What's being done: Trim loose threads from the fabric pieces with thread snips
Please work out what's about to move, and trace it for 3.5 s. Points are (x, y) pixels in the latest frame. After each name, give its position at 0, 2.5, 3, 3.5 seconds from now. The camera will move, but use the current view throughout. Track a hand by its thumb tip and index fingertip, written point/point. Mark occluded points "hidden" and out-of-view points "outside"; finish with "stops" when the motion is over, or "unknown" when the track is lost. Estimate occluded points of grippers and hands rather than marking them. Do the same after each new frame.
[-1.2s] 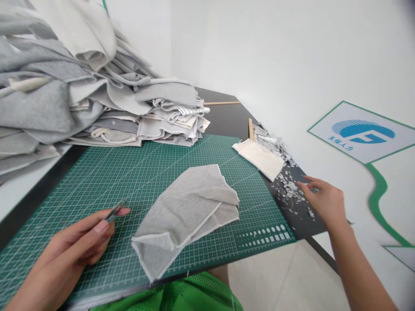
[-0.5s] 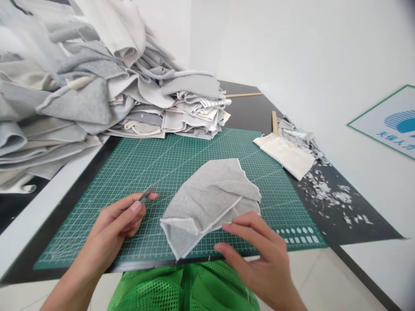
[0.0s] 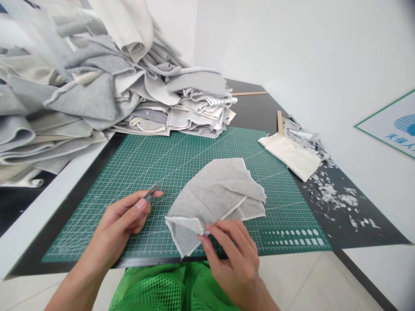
right hand: (206, 236)/(205, 232) (223, 246)/(218, 242) stops

